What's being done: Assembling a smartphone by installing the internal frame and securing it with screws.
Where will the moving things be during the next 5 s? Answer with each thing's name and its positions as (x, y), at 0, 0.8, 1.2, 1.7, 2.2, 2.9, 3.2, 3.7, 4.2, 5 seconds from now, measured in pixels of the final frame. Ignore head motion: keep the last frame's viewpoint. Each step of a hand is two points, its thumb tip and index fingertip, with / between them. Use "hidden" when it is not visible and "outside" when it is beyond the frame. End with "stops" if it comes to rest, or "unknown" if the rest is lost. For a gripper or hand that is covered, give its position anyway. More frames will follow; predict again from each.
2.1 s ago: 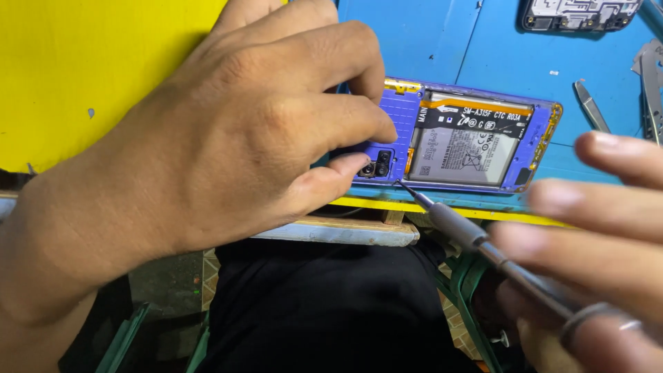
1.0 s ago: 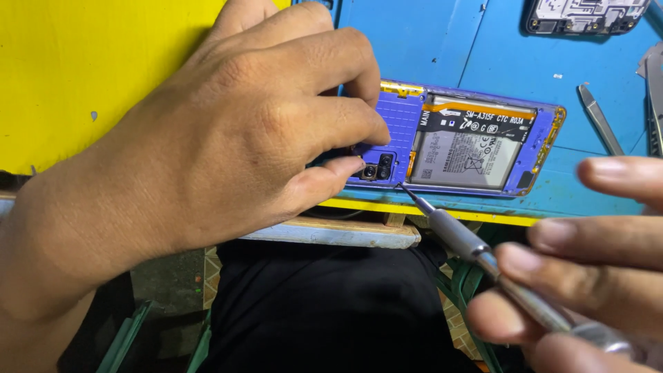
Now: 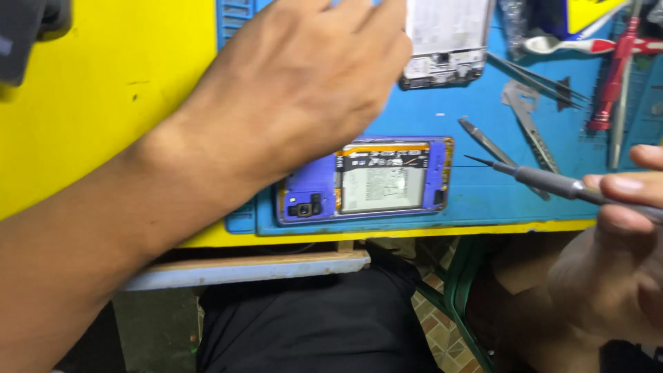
purple smartphone: (365, 180) (354, 174) (327, 175) (322, 184) stops
gray precision screwdriver: (575, 189) (407, 221) (320, 205) (282, 157) (298, 153) (308, 188) (304, 187) (299, 178) (306, 169) (284, 295)
left hand: (368, 49)/(371, 71) (298, 190)/(284, 179) (258, 167)/(238, 166) (248, 142)/(262, 146) (258, 148)/(250, 139) (356, 51)/(358, 64) (381, 42)/(378, 78) (344, 29)/(339, 37) (262, 155)/(259, 149) (260, 233)/(264, 223)
right hand: (640, 204)/(618, 189) (431, 236)/(442, 225) (375, 217)/(379, 201) (348, 176)/(310, 152) (327, 159)/(339, 139) (338, 192)/(317, 200) (351, 208)/(329, 212) (324, 188)/(336, 178) (319, 176)/(333, 158) (322, 338)/(290, 348)

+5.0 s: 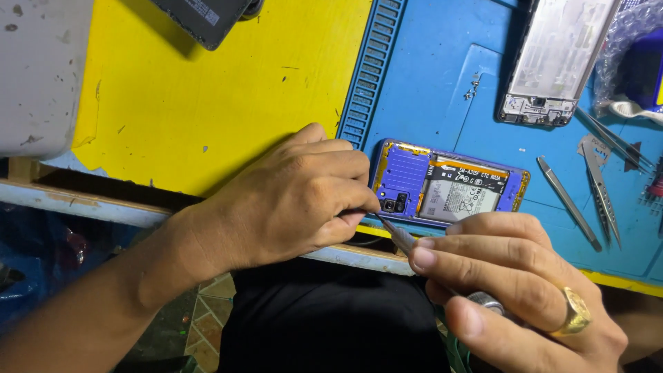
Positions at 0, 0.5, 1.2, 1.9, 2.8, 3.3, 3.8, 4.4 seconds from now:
purple smartphone: (449, 186) (449, 186) (434, 185) (442, 188) (468, 186) (477, 186) (475, 189) (517, 180)
gray precision screwdriver: (430, 264) (415, 263) (422, 253) (422, 264) (428, 266) (466, 259) (608, 135) (635, 147)
left hand: (358, 219)/(368, 211) (360, 219)/(368, 210) (360, 206)/(379, 187) (365, 211)/(377, 188) (361, 218)/(389, 186) (381, 215)/(395, 182) (385, 206)/(406, 176) (428, 206)/(454, 140)
right hand: (450, 308)/(452, 301) (437, 321)/(424, 304) (413, 291)/(414, 296) (395, 300)/(395, 304) (459, 296)/(395, 282) (455, 295)/(456, 265) (637, 160)/(661, 140) (531, 208)/(521, 175)

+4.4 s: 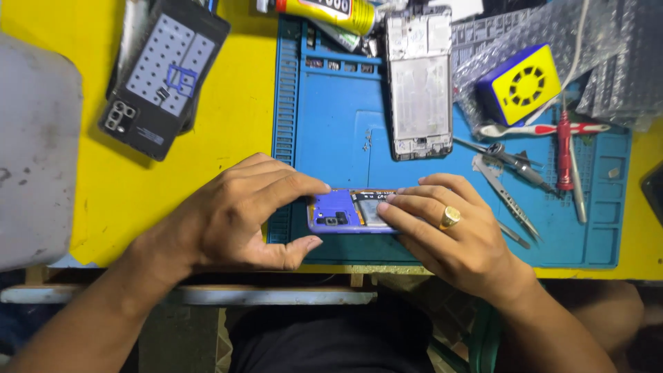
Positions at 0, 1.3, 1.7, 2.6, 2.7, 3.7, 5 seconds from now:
purple smartphone: (373, 211) (335, 169) (329, 166) (332, 161) (332, 162) (335, 166) (337, 167)
left hand: (320, 243)/(324, 191) (289, 126)/(350, 113) (280, 121)/(337, 99) (289, 124)/(333, 126) (288, 123)/(337, 105) (296, 127)/(358, 135) (297, 127)/(332, 167)
right hand: (396, 229)/(382, 206) (385, 197)/(393, 167) (381, 196)/(391, 168) (380, 201)/(390, 174) (380, 202)/(389, 174) (379, 206)/(391, 177) (385, 207)/(397, 180)

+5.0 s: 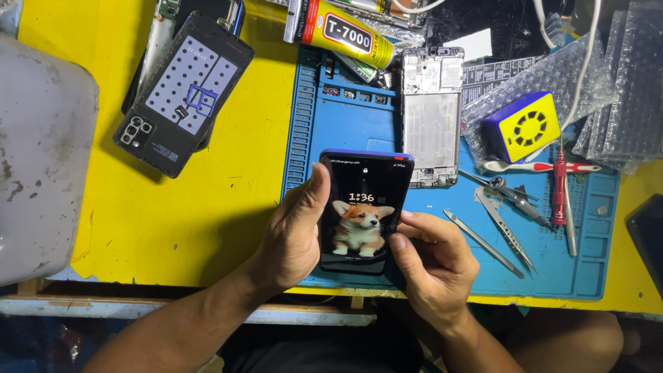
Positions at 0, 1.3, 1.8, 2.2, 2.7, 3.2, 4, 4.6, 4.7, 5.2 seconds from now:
purple smartphone: (362, 211) (357, 212) (356, 214) (359, 217) (356, 215) (361, 222) (372, 232) (363, 225) stops
left hand: (321, 166)/(352, 205) (309, 164)/(334, 137) (309, 165)/(325, 133) (312, 169)/(333, 137) (313, 161)/(372, 172) (323, 167)/(383, 173) (335, 182)/(330, 224) (320, 165)/(386, 175) (322, 170)/(381, 176) (323, 166)/(377, 184)
right hand: (395, 241)/(409, 216) (396, 237)/(403, 216) (398, 238)/(400, 219) (401, 234)/(403, 218) (402, 237)/(404, 215) (405, 235)/(411, 210) (414, 236)/(427, 210) (415, 241)/(419, 225) (410, 239)/(413, 224) (406, 234)/(407, 223)

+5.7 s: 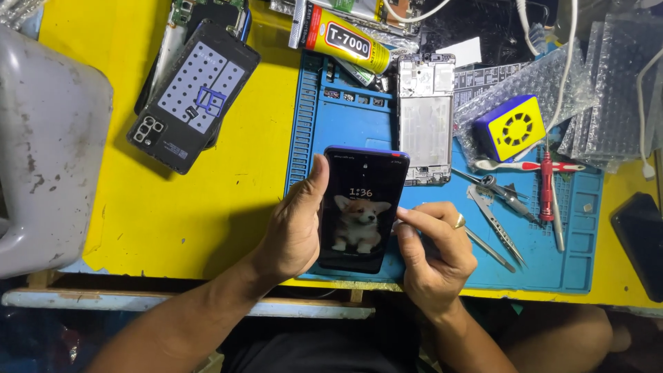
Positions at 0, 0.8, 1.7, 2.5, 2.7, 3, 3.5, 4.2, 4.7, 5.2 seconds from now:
purple smartphone: (360, 210) (383, 216) (355, 238) stops
gray precision screwdriver: (499, 192) (499, 192) (499, 192) (561, 225) (529, 245) (514, 236) (511, 229) (484, 219) (467, 236) (465, 229)
left hand: (318, 158)/(364, 149) (389, 230)/(398, 192) (338, 264)/(349, 207) (354, 185)/(346, 189) (340, 166)/(340, 188) (349, 163)/(349, 188) (362, 154)/(364, 175) (415, 219)/(412, 214) (409, 225)/(398, 222) (374, 148)/(359, 170)
right hand: (402, 223)/(401, 211) (412, 247)/(427, 231) (392, 264)/(394, 244) (551, 226)/(543, 216) (528, 248)/(550, 230) (503, 228)/(511, 233) (491, 236)/(563, 214) (464, 234)/(538, 207) (501, 243)/(452, 225) (454, 241)/(494, 223)

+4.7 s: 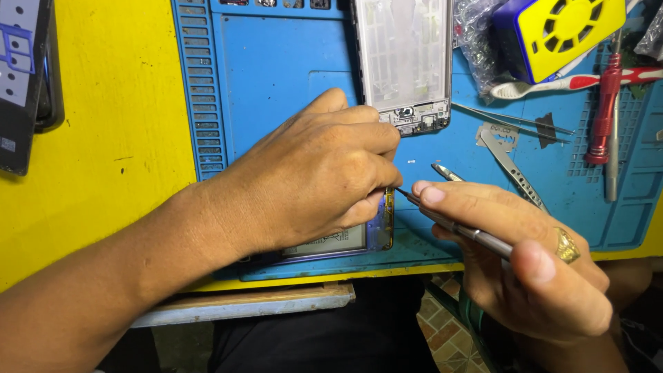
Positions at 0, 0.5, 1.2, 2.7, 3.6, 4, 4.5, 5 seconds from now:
gray precision screwdriver: (466, 230) (458, 228) (447, 223) (474, 227) (421, 235) (423, 222) (422, 222) (409, 220)
left hand: (383, 199)/(367, 199) (310, 90)/(288, 133) (315, 88)/(317, 123) (378, 192)/(364, 185) (360, 196)/(359, 189) (298, 81)/(272, 117) (311, 78)/(304, 116) (366, 194)/(343, 182)
right hand: (524, 246)/(445, 205) (447, 232)/(513, 230) (466, 229)/(489, 233) (489, 232)/(596, 230) (405, 250)/(443, 254) (464, 230)/(473, 200) (450, 212)/(474, 202) (430, 204)/(451, 205)

